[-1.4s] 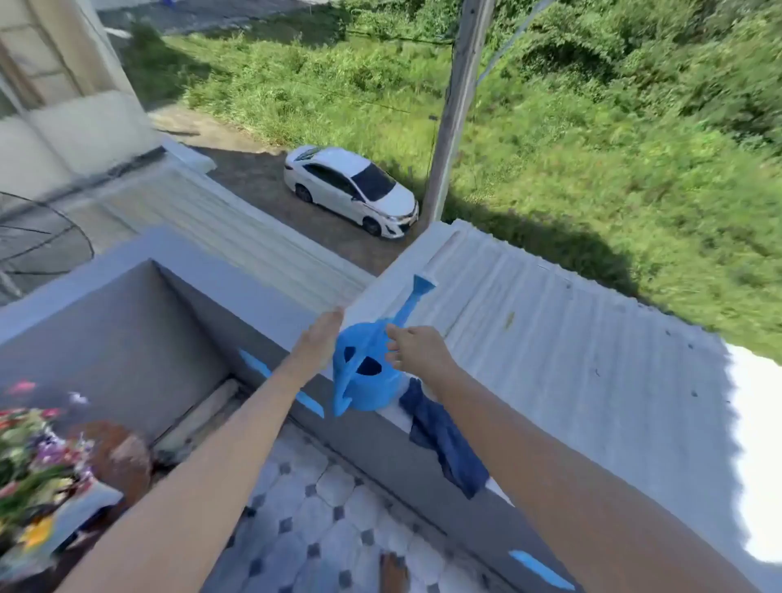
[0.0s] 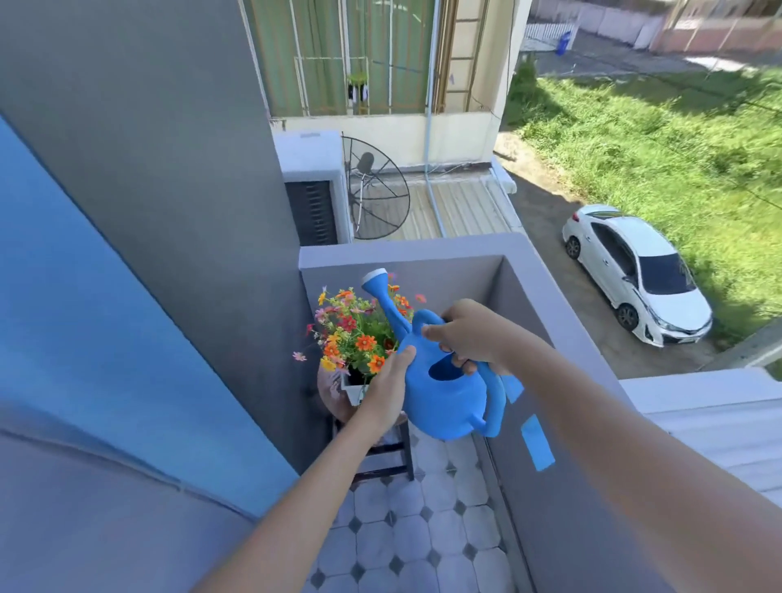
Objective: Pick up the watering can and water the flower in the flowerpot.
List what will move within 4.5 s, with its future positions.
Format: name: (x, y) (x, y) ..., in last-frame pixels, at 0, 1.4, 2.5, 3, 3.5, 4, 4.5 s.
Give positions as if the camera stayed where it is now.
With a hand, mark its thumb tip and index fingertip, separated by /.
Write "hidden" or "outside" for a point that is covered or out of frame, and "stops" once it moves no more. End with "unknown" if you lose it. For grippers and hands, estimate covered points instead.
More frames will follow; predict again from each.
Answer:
blue plastic watering can: (442, 388) (428, 362) (496, 401) (440, 396) (403, 362) (426, 336) (465, 372)
left hand: (411, 350)/(431, 353) (390, 327)/(413, 329) (456, 354)/(469, 364) (400, 357)/(423, 363) (365, 327)/(389, 333) (394, 295)/(414, 303) (428, 333)/(445, 345)
right hand: (426, 332)/(438, 345) (395, 302)/(412, 304) (471, 332)/(485, 342) (408, 331)/(423, 337) (377, 301)/(388, 303) (416, 278)/(420, 277) (440, 311)/(450, 310)

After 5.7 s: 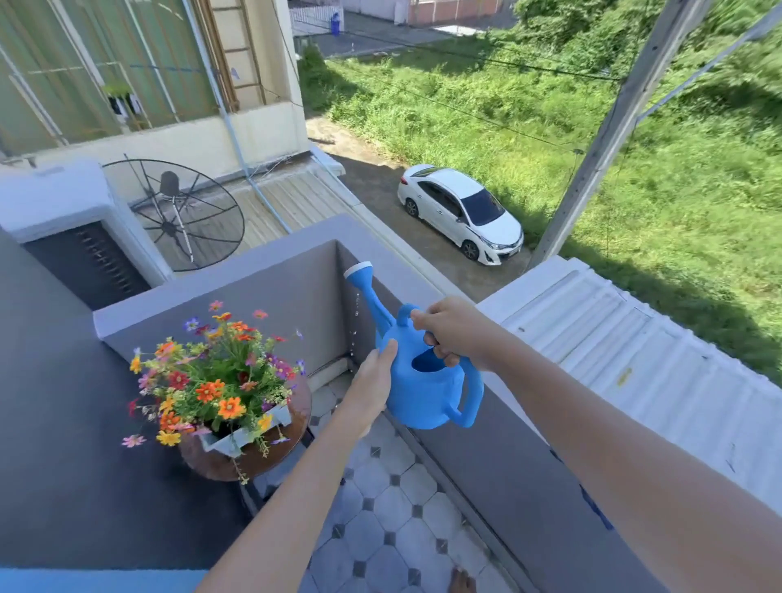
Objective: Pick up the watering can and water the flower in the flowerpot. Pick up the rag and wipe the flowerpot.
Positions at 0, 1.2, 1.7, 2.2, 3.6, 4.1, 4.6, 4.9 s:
blue plastic watering can: (424, 379) (525, 356) (526, 357) (508, 353) stops
dark blue rag: (595, 507) (595, 507) (595, 507) (595, 507) (454, 440) (354, 423) (335, 400) (323, 399)
white flowerpot with colorful flowers: (220, 391) (220, 391) (220, 391) (220, 391) (220, 391) (220, 391) (227, 404) (230, 409)
left hand: (395, 338)/(408, 350) (525, 333)/(525, 341) (525, 324)/(520, 331) (630, 329)/(619, 313) (441, 423)/(439, 417) (306, 422)/(312, 417) (279, 409)/(289, 400) (283, 414)/(290, 408)
right hand: (417, 316)/(426, 333) (542, 325)/(533, 327) (550, 337)/(530, 346) (633, 408)/(621, 413) (468, 428)/(464, 419) (360, 409)/(382, 416) (339, 393)/(357, 390) (327, 391)/(343, 390)

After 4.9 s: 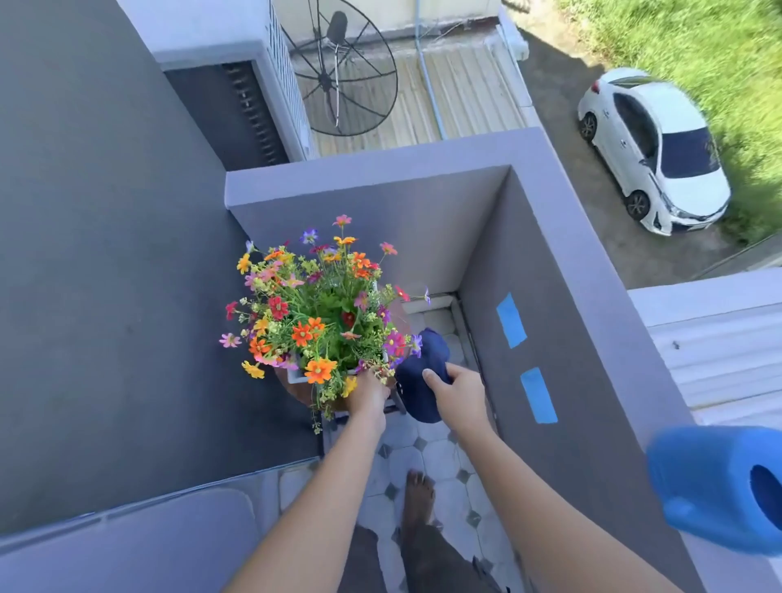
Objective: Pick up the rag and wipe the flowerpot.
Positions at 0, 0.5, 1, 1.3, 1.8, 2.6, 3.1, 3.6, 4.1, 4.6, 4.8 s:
dark blue rag: (420, 374) (416, 311) (371, 238) (427, 158) (367, 205) (493, 126) (471, 74) (412, 156) outside (596, 74) (604, 75)
white flowerpot with colorful flowers: (321, 324) (317, 280) (271, 139) (278, 126) (278, 90) (323, 106) (300, 89) (280, 63) (276, 37) (343, 84) (338, 77)
left hand: (371, 376)/(381, 377) (318, 338)/(328, 339) (275, 217)/(291, 226) (273, 219)/(295, 229) (277, 151)/(305, 168) (306, 158)/(339, 184) (304, 171)/(339, 188) (299, 138)/(334, 145) (267, 159)/(304, 147) (194, 143)/(217, 128) (197, 115)/(200, 107)
right hand: (429, 376)/(450, 388) (416, 320)/(430, 303) (343, 267)/(342, 221) (406, 149)/(420, 110) (348, 217)/(356, 176) (468, 128)/(486, 96) (458, 59)/(483, 11) (387, 156)/(398, 108) (510, 10)/outside (471, 42)/outside (464, 63)/(487, 25)

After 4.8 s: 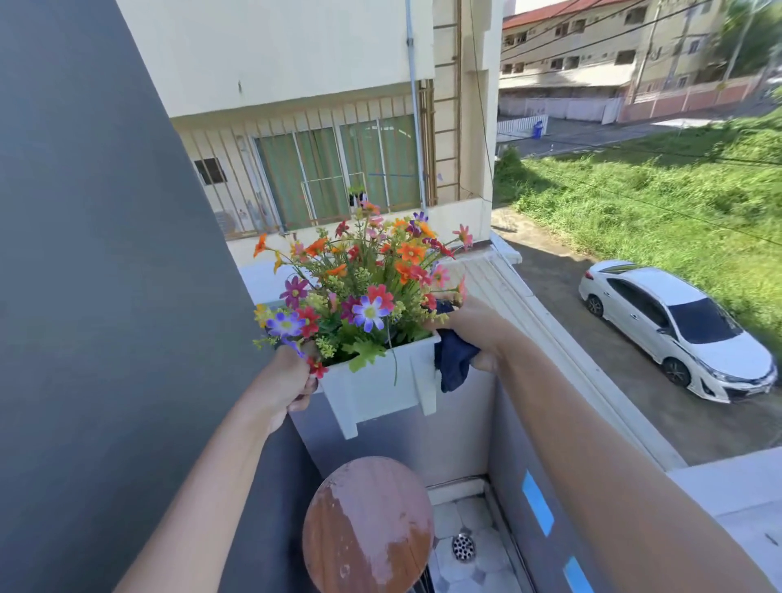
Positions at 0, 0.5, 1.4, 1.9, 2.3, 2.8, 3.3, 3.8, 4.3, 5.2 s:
dark blue rag: (453, 353) (422, 374) (396, 389) (428, 335) (394, 354) (409, 359) (409, 330) (451, 348) (445, 376) (401, 390)
white flowerpot with colorful flowers: (367, 320) (368, 315) (353, 322) (351, 315) (337, 290) (343, 286) (346, 280) (370, 311) (370, 327) (330, 345)
left hand: (298, 361)/(303, 360) (302, 327)/(309, 368) (361, 374)/(369, 387) (339, 365)/(347, 370) (337, 346)/(343, 350) (341, 336)/(346, 341) (342, 341)/(345, 348) (326, 349)/(317, 360) (320, 348)/(308, 370) (343, 397)/(357, 395)
right hand: (423, 329)/(429, 317) (426, 336)/(444, 339) (386, 363)/(408, 345) (427, 316)/(442, 296) (389, 339)/(402, 311) (391, 366)/(401, 338) (410, 311)/(425, 288) (441, 310)/(435, 319) (453, 341)/(457, 341) (402, 364)/(400, 357)

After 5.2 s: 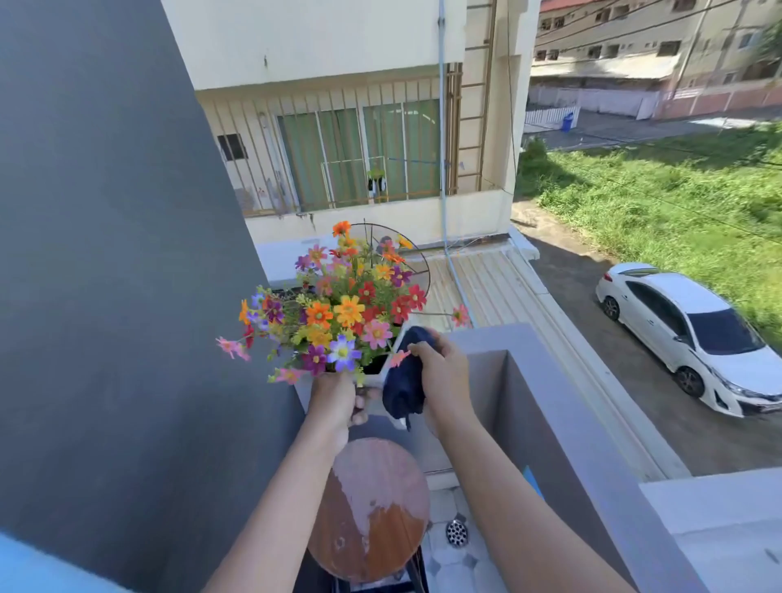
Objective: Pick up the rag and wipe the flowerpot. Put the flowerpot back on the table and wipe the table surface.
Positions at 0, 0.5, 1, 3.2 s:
dark blue rag: (406, 374) (413, 349) (391, 419) (375, 471)
white flowerpot with colorful flowers: (338, 324) (330, 316) (320, 318) (309, 356)
left hand: (347, 377)/(362, 375) (337, 375)/(354, 364) (325, 369)/(342, 361) (313, 397)/(324, 392)
right hand: (408, 348)/(407, 341) (412, 353)/(409, 318) (392, 416)/(387, 388) (370, 503)/(374, 479)

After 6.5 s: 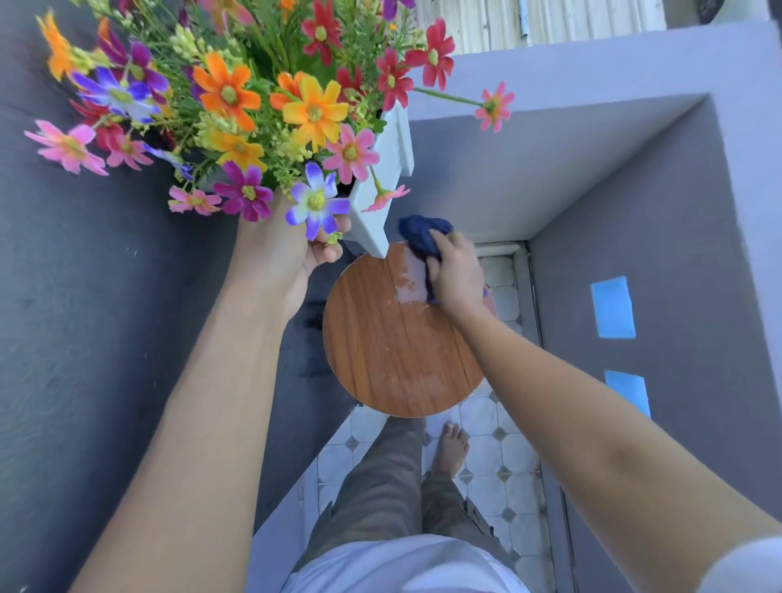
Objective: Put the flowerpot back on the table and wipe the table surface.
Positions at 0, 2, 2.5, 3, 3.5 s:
dark blue rag: (424, 242) (405, 372) (525, 358) (546, 412) (548, 455)
white flowerpot with colorful flowers: hidden hidden (393, 200) (391, 319) (401, 343)
right hand: (433, 261)/(430, 236) (433, 410)/(416, 381) (542, 363)/(536, 341) (566, 404)/(564, 380) (572, 449)/(574, 421)

